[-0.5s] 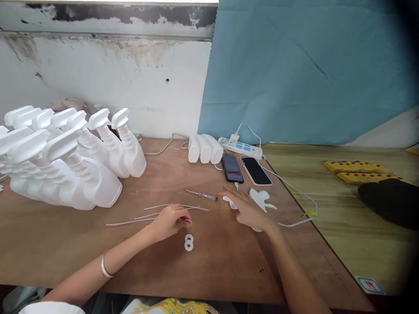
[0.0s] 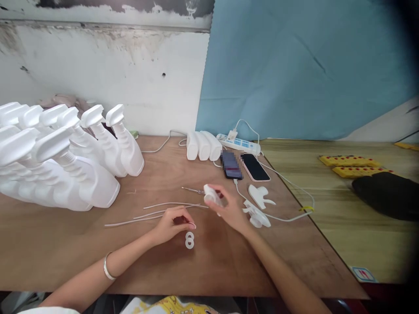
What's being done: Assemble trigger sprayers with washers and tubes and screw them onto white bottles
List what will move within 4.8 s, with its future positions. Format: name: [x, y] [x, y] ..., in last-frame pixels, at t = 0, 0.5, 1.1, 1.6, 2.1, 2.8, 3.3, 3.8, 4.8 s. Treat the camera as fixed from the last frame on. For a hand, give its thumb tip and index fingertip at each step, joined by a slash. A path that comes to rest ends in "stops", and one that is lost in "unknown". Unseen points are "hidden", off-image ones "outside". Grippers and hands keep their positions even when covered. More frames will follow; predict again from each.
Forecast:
white ring washer: [192, 226] [187, 213] [190, 215] [189, 214] [188, 216] hidden hidden hidden hidden
white trigger sprayer head: [212, 195] [191, 216] [195, 215] [192, 213] [190, 214] [190, 215] [191, 214] [191, 215] [193, 213]
thin white dip tube: [167, 204] [167, 204] [167, 204] [167, 204] [167, 204] [167, 204] [167, 204] [167, 204] [199, 176]
left hand: [195, 227]/[192, 226] [190, 215]/[184, 216] [191, 216]/[185, 216] [190, 221]/[187, 216] [189, 223]/[187, 218] [189, 222]/[188, 219] [189, 223]/[188, 219] [190, 223]/[188, 216] [188, 219]/[185, 216]
right hand: [209, 200]/[209, 188] [194, 213]/[186, 208] [190, 221]/[188, 210] [194, 220]/[191, 212] [194, 222]/[186, 216] [193, 220]/[186, 217] [193, 220]/[187, 221] [193, 221]/[190, 210] [206, 197]/[204, 198]

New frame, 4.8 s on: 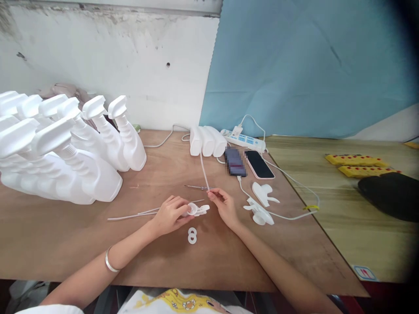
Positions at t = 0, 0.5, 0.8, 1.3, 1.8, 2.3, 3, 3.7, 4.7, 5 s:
white trigger sprayer head: [197, 209] [195, 209] [194, 210] [189, 211] [190, 211] [220, 197] [238, 199] [245, 199] [231, 214] [232, 215]
thin white dip tube: [204, 172] [222, 176] [232, 181] [171, 239] [191, 223] [188, 161] [203, 169] [208, 168] hidden hidden
white plastic bottle: [195, 141] [195, 141] [195, 141] [195, 141] [195, 141] [195, 141] [180, 141] [133, 177] [172, 196] [173, 197]
left hand: [192, 215]/[189, 212] [194, 217]/[191, 212] [194, 217]/[191, 207] [194, 216]/[190, 211] [193, 217]/[190, 211] [204, 197]/[206, 189] [183, 150]/[171, 140] [105, 192]/[110, 181] [141, 190]/[150, 180] [147, 188]/[150, 176]
right hand: [210, 193]/[208, 194] [201, 203]/[199, 203] [202, 205]/[197, 201] [199, 209]/[188, 211] [199, 209]/[191, 207] [218, 197]/[213, 189] [238, 200]/[231, 194] [241, 197]/[242, 193] [219, 215]/[221, 205] [221, 214]/[222, 205]

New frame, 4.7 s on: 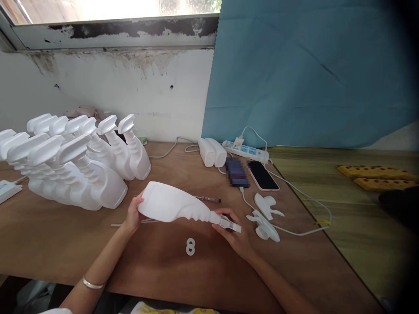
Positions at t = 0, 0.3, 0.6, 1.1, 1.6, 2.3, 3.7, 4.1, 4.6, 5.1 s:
white trigger sprayer head: [228, 224] [230, 225] [227, 219] [230, 216] [231, 217] [227, 218] [151, 162] [107, 150] [99, 150] [99, 150]
white plastic bottle: [172, 204] [173, 205] [173, 206] [180, 200] [174, 206] [170, 214] [143, 191] [121, 182] [119, 186] [119, 186]
left hand: [142, 197]/[152, 188] [148, 195]/[152, 185] [147, 195]/[150, 182] [151, 201]/[153, 185] [146, 205]/[149, 188] [145, 223]/[138, 222] [148, 199]/[139, 180] [125, 197]/[115, 187] [140, 219]/[140, 206] [188, 266]/[206, 242]
right hand: [216, 224]/[219, 215] [219, 224]/[219, 215] [216, 225]/[217, 220] [222, 215]/[221, 220] [219, 219]/[219, 220] [220, 216]/[214, 218] [133, 176]/[147, 160] [112, 197]/[123, 166] [138, 197]/[142, 173] [265, 249]/[268, 232]

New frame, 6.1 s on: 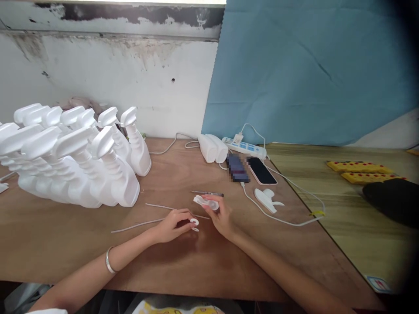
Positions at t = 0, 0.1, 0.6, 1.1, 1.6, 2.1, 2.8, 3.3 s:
white ring washer: [194, 222] [192, 215] [189, 214] [191, 220] [195, 218] hidden hidden hidden
white trigger sprayer head: [207, 203] [202, 206] [195, 212] [190, 218] [192, 217] [186, 223] [192, 212] [192, 213]
left hand: [195, 223]/[197, 227] [193, 218]/[197, 223] [191, 221]/[187, 231] [195, 222]/[186, 236] [193, 221]/[185, 233] [191, 235]/[193, 221] [194, 220]/[193, 215] [193, 221]/[193, 213]
right hand: [206, 206]/[206, 199] [199, 210]/[201, 200] [192, 221]/[195, 201] [186, 229]/[188, 206] [190, 230]/[189, 211] [189, 233]/[195, 228] [198, 219]/[196, 210] [198, 219]/[194, 213]

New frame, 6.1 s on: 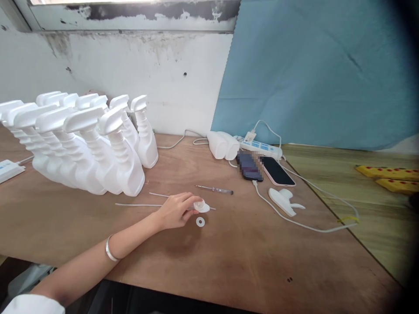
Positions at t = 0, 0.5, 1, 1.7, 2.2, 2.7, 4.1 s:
thin white dip tube: [164, 195] [164, 195] [223, 179] [220, 175] [222, 164] [242, 176] [206, 161]

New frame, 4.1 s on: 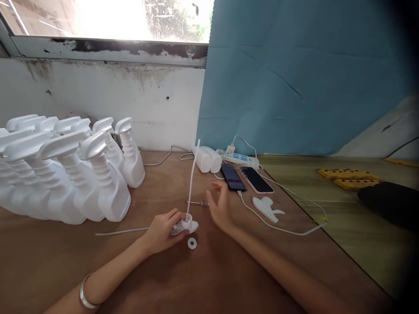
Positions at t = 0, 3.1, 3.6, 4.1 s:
thin white dip tube: [192, 176] [212, 230] [226, 224] [197, 210]
white plastic bottle: [202, 160] hidden hidden [275, 176]
left hand: [185, 230]/[187, 220] [187, 231]/[191, 220] [184, 228]/[191, 217] [183, 223]/[178, 201]

